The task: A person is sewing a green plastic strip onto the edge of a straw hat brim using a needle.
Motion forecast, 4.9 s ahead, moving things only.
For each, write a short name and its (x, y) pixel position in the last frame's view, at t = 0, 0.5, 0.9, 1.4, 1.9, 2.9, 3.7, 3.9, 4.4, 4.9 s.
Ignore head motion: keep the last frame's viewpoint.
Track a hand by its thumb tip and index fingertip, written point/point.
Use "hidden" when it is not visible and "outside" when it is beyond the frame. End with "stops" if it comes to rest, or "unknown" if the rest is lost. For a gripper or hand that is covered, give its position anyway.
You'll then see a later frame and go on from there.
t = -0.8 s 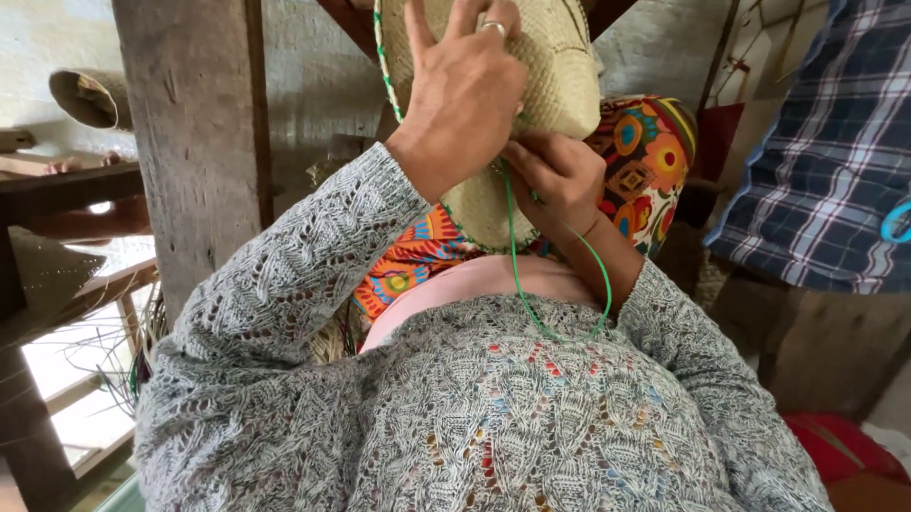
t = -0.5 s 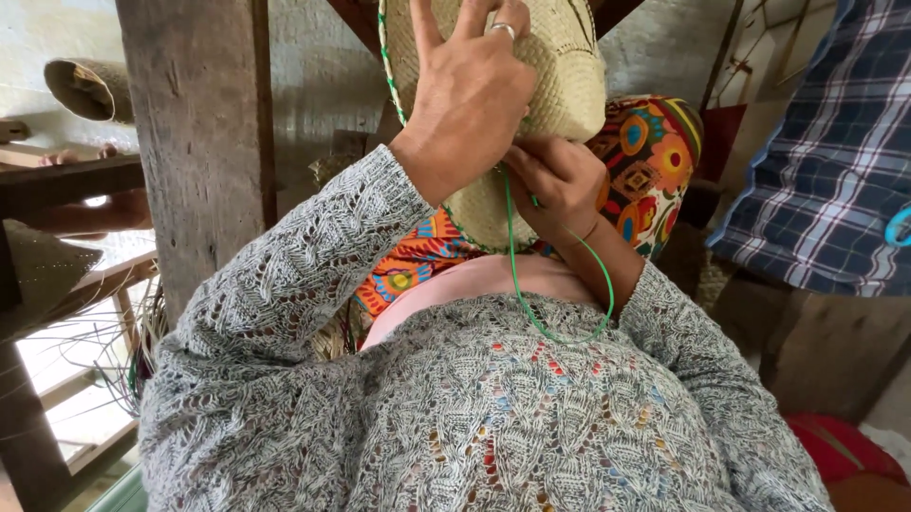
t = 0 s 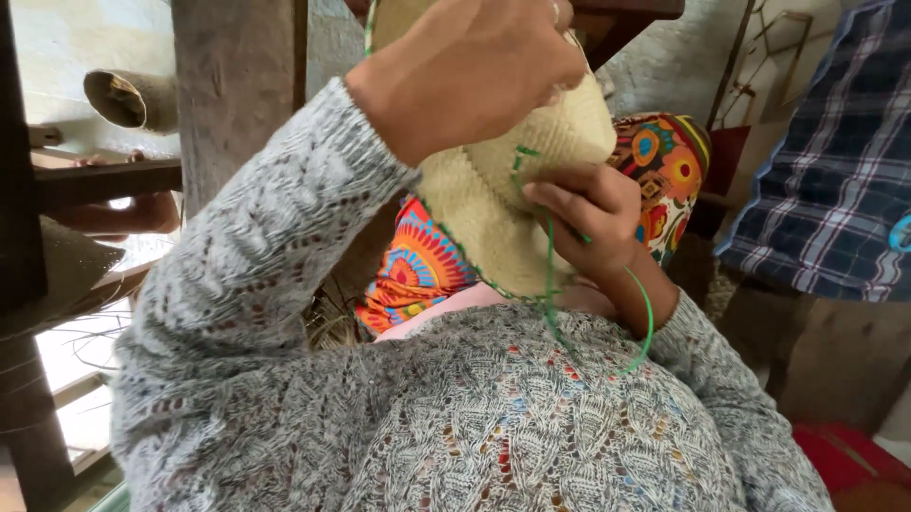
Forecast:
woven straw hat: (520, 128) (509, 109) (472, 106) (469, 112) (466, 109) (469, 95) (483, 94) (484, 92) (487, 97) (478, 94)
green plastic strip: (572, 356) (576, 348) (558, 310) (552, 297) (547, 303) (553, 297) (575, 317) (573, 314) (570, 314) (564, 309)
dark sewing needle: hidden hidden hidden hidden hidden (547, 162) (514, 147) (513, 146) (508, 148) (506, 149)
left hand: (541, 90)/(534, 88) (493, 77)/(516, 56) (478, 181)/(487, 189) (476, 185)/(485, 193) (470, 218)/(480, 203) (521, 177)/(525, 176) (449, 118)/(475, 108) (444, 128)/(470, 119) (450, 138)/(473, 121) (471, 157)/(477, 161)
right hand: (544, 197)/(530, 189) (553, 130)/(557, 123) (513, 130)/(516, 94) (506, 125)/(537, 90) (501, 130)/(541, 81) (579, 125)/(559, 129) (522, 166)/(526, 169) (518, 167)/(525, 172) (515, 167)/(520, 176) (509, 165)/(515, 175)

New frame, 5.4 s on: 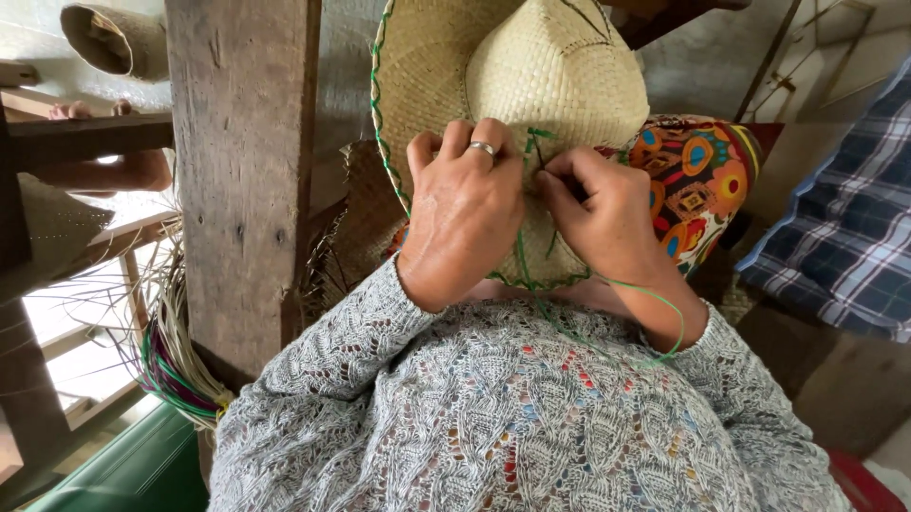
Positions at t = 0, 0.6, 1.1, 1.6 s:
left hand: (510, 184)/(508, 176) (513, 196)/(501, 195) stops

